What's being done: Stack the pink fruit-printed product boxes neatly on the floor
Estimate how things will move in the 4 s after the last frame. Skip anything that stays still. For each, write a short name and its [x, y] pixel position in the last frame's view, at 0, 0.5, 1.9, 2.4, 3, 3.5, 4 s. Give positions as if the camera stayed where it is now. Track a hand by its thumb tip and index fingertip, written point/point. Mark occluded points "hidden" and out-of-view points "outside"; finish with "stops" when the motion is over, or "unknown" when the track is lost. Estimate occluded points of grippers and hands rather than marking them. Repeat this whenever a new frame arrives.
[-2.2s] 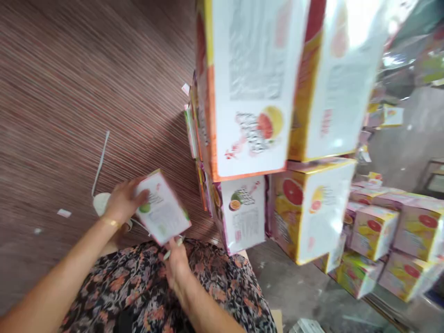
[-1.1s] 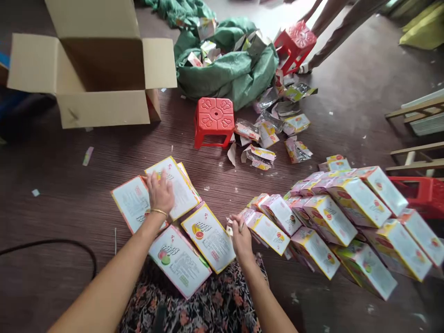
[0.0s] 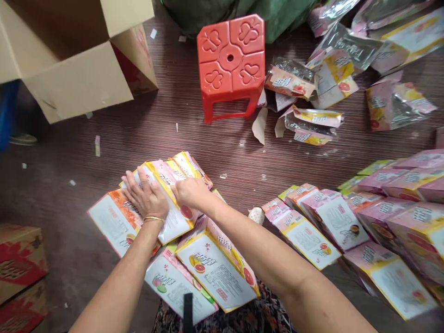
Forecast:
small pale utility knife: [174, 188] [180, 174] hidden [204, 161] [241, 197] [240, 227] [230, 232]
right hand: [175, 190]/[180, 195] [185, 175]/[189, 182] [198, 163]/[200, 166] [204, 160]/[205, 164] [241, 194]/[241, 203] [242, 230]/[239, 236] [234, 237]/[234, 238]

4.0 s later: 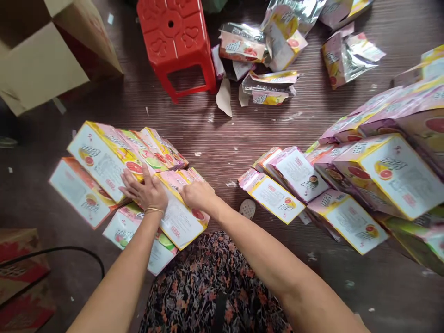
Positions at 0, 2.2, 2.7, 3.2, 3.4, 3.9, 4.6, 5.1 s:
small pale utility knife: [180, 191] [215, 196] [208, 177] [230, 192] [227, 206] [96, 292] [92, 206] [131, 233]
right hand: [181, 193]/[187, 198] [212, 192]/[216, 197] [207, 181]/[209, 184] [229, 190]/[226, 199] [226, 209]/[224, 214] [88, 291]/[103, 282] [87, 208]/[83, 194] [92, 208]/[85, 195]

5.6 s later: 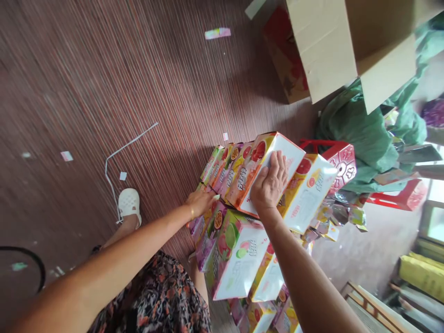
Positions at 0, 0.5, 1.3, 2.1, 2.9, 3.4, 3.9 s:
small pale utility knife: [215, 198] [211, 188] hidden [195, 176] [218, 214] [198, 255] [192, 234]
left hand: [216, 190]/[215, 190] [213, 183]/[211, 183] [212, 157]/[210, 159] [195, 174]/[193, 177] [216, 215]/[207, 216] [200, 252]/[195, 256] [194, 235]/[191, 234]
right hand: [265, 169]/[273, 150] [264, 167]/[272, 148] [261, 167]/[268, 146] [258, 165]/[266, 145] [248, 242]/[248, 229] [247, 238]/[248, 227] [248, 237]/[249, 227]

